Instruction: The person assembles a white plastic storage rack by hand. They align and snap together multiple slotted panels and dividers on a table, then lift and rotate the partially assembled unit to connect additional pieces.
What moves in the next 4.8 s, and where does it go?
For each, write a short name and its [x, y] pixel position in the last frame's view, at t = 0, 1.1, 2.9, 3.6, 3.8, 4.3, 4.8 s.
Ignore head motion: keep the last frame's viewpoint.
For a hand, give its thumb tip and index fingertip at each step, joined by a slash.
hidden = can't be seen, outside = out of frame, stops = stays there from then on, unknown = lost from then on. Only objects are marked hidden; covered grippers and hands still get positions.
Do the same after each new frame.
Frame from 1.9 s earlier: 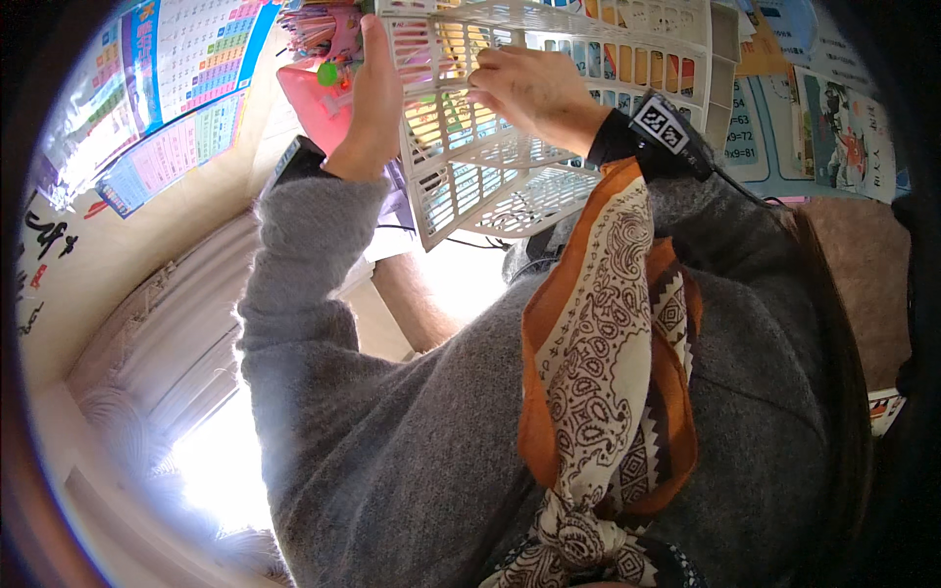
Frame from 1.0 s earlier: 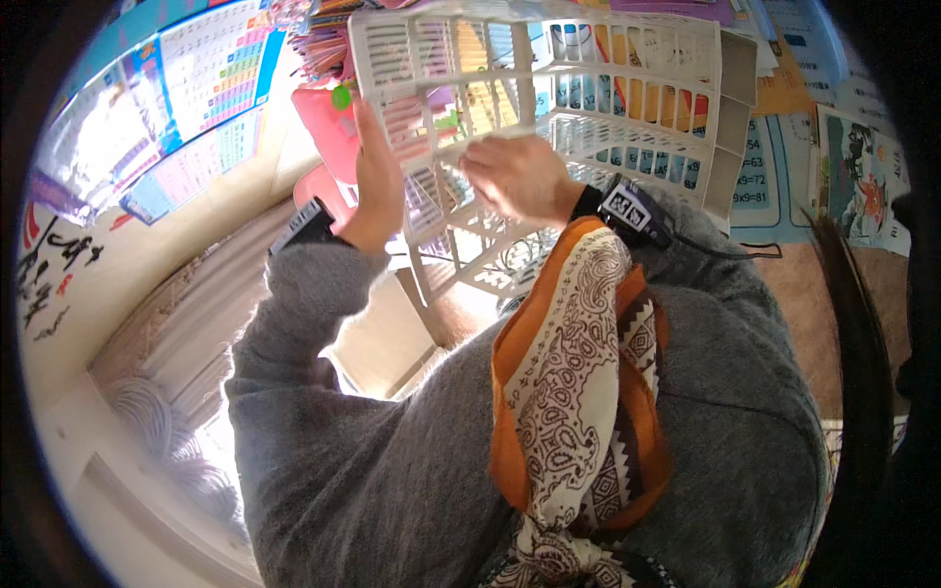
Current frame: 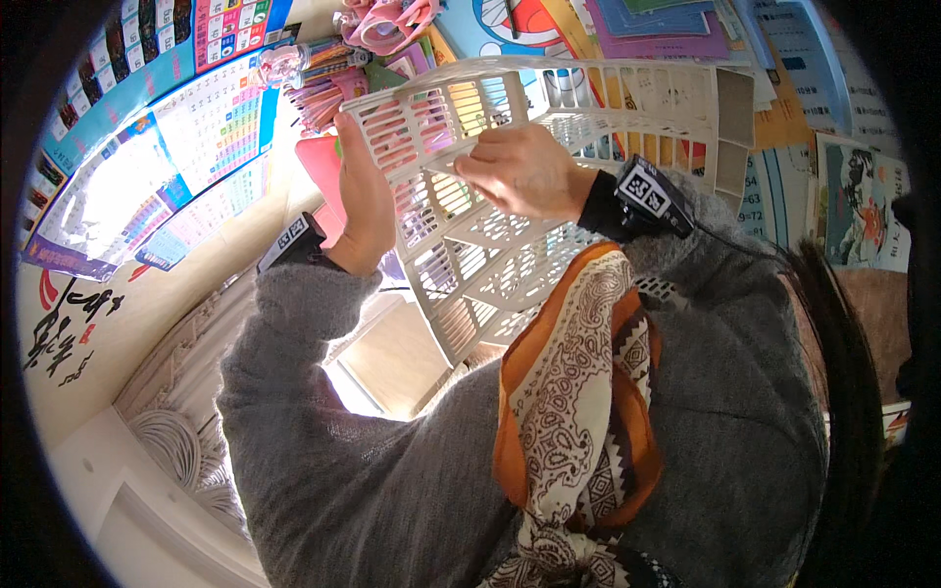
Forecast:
white slotted plastic file rack: [529, 213] [522, 210] [519, 137] [519, 137] [519, 137] [519, 137] [542, 121]
left hand: [338, 121]/[393, 108] [331, 62]/[403, 64] [345, 277]/[344, 237] [353, 468]/[319, 464] [374, 473]/[341, 472] [420, 372]/[395, 366] [488, 188]/[483, 176]
right hand: [478, 189]/[460, 170] [430, 89]/[431, 81] [654, 206]/[659, 178] outside outside [567, 158]/[524, 67] [688, 138]/[689, 121]

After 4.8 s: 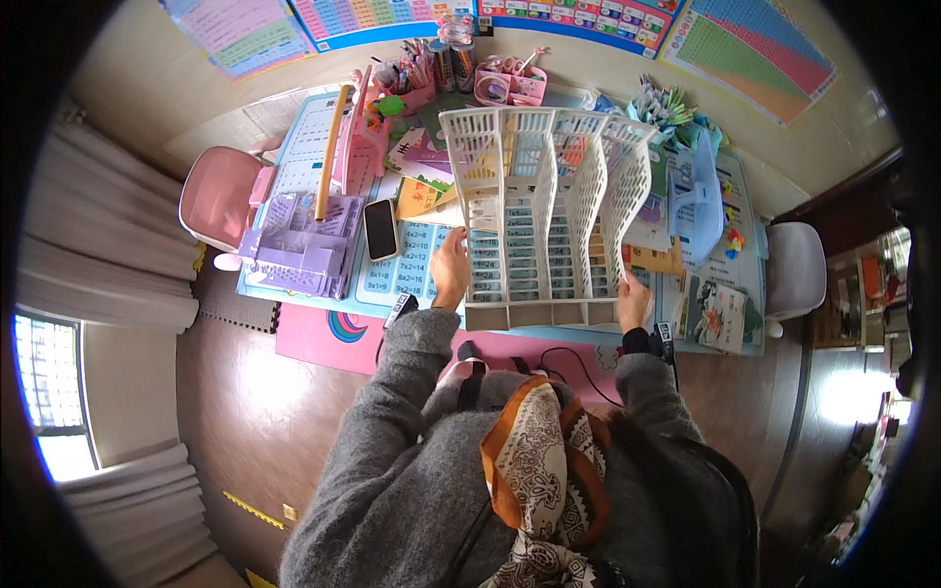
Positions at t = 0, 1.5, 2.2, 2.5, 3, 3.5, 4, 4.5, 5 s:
left hand: [461, 237]/[461, 227] [518, 197]/[495, 164] [505, 164]/[503, 171] [503, 166]/[500, 172] [514, 171]/[507, 177] [516, 181]/[502, 180] [548, 179]/[539, 180] [561, 194]/[550, 172] [571, 204]/[556, 171]
right hand: [619, 277]/[621, 268] [482, 132]/[504, 155] [478, 128]/[506, 147] [474, 134]/[500, 149] [483, 139]/[506, 152] [477, 119]/[497, 143] [490, 121]/[502, 132] [516, 114]/[540, 141] [516, 117]/[546, 139]

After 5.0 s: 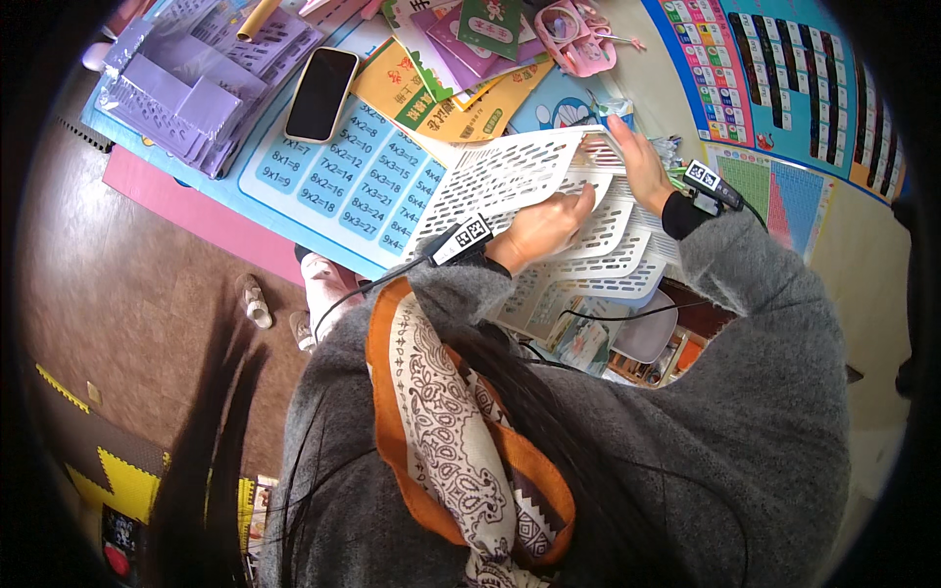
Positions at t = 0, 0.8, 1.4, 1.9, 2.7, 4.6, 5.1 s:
left hand: [570, 220]/[588, 186] [618, 237]/[605, 215] [600, 204]/[589, 205] [599, 197]/[587, 197] [599, 189]/[579, 188] [614, 218]/[607, 218] [640, 264]/[613, 255]
right hand: [616, 118]/[600, 145] [644, 157]/[615, 159] [618, 146]/[613, 172] [614, 137]/[608, 153] [631, 183]/[629, 165] [633, 143]/[608, 146] [645, 180]/[623, 181]

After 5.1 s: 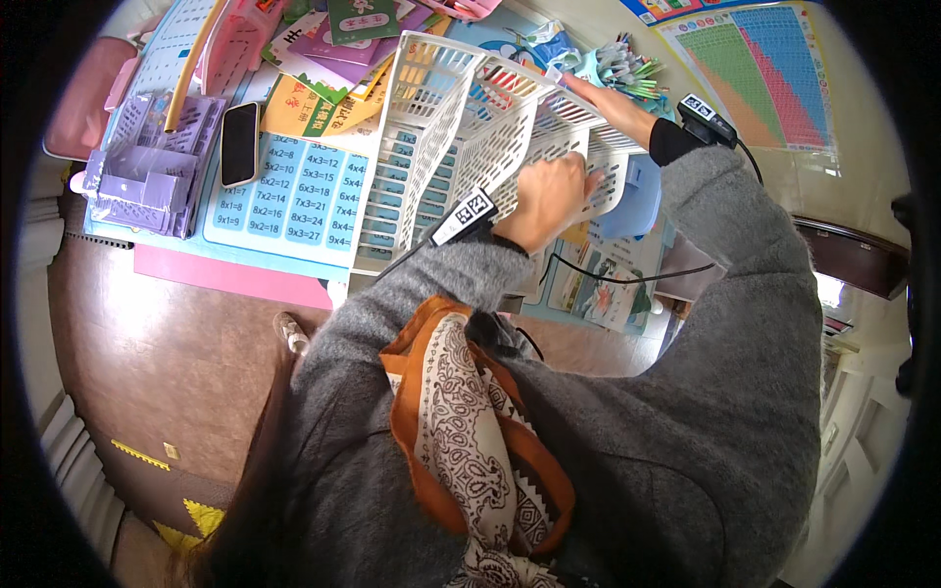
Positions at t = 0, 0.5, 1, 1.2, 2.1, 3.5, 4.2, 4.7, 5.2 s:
left hand: [604, 177]/[569, 177] [577, 182]/[570, 187] [585, 192]/[582, 194] [591, 191]/[582, 194] [606, 211]/[603, 211] [539, 70]/[530, 63] [550, 100]/[538, 110] [489, 19]/[486, 21] [461, 41]/[462, 35]
right hand: [565, 80]/[556, 96] [562, 76]/[558, 114] [582, 89]/[578, 125] [576, 92]/[568, 122] [588, 102]/[575, 121] [557, 78]/[547, 104] [559, 86]/[563, 126] [557, 60]/[549, 81] [498, 48]/[486, 78]

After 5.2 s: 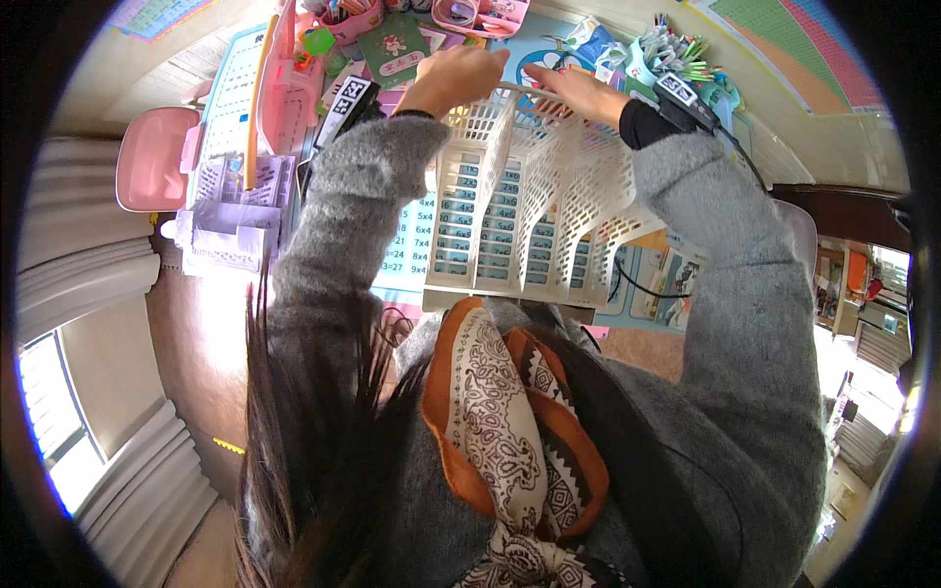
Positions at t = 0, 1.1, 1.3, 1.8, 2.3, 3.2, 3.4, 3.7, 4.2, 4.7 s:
left hand: [490, 70]/[491, 61] [523, 86]/[533, 69] [522, 82]/[528, 70] [514, 49]/[512, 43] [512, 63]/[505, 64] [523, 50]/[505, 58] [579, 81]/[559, 73] [584, 92]/[537, 84] [582, 104]/[545, 97] [587, 99]/[554, 93]
right hand: [523, 71]/[527, 99] [536, 89]/[550, 114] [536, 86]/[553, 110] [528, 54]/[540, 70] [536, 50]/[552, 51] [572, 120]/[589, 123] [545, 134]/[577, 128] [557, 129]/[564, 132] [552, 136]/[556, 143] [550, 133]/[553, 139]

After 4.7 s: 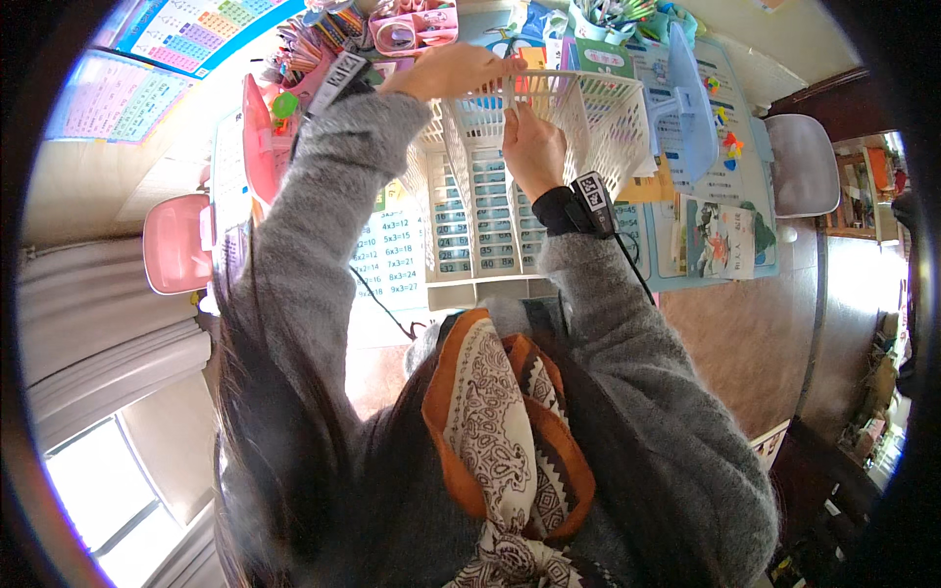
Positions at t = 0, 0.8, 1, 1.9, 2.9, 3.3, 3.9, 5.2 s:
white slotted plastic file rack: [515, 179] [517, 166] [513, 170] [517, 178] [513, 176] [511, 176] [527, 166] [528, 161]
left hand: [524, 70]/[499, 78] [524, 68]/[522, 68] [526, 67]/[525, 59] [532, 75]/[523, 67] [513, 79]/[510, 74] [508, 72]/[503, 68] [542, 99]/[517, 103] [538, 97]/[530, 109]
right hand: [506, 115]/[513, 121] [489, 139]/[496, 136] [495, 137]/[499, 134] [520, 128]/[526, 121] [517, 122]/[524, 125] [512, 128]/[524, 122] [480, 52]/[518, 56] [453, 79]/[468, 86]

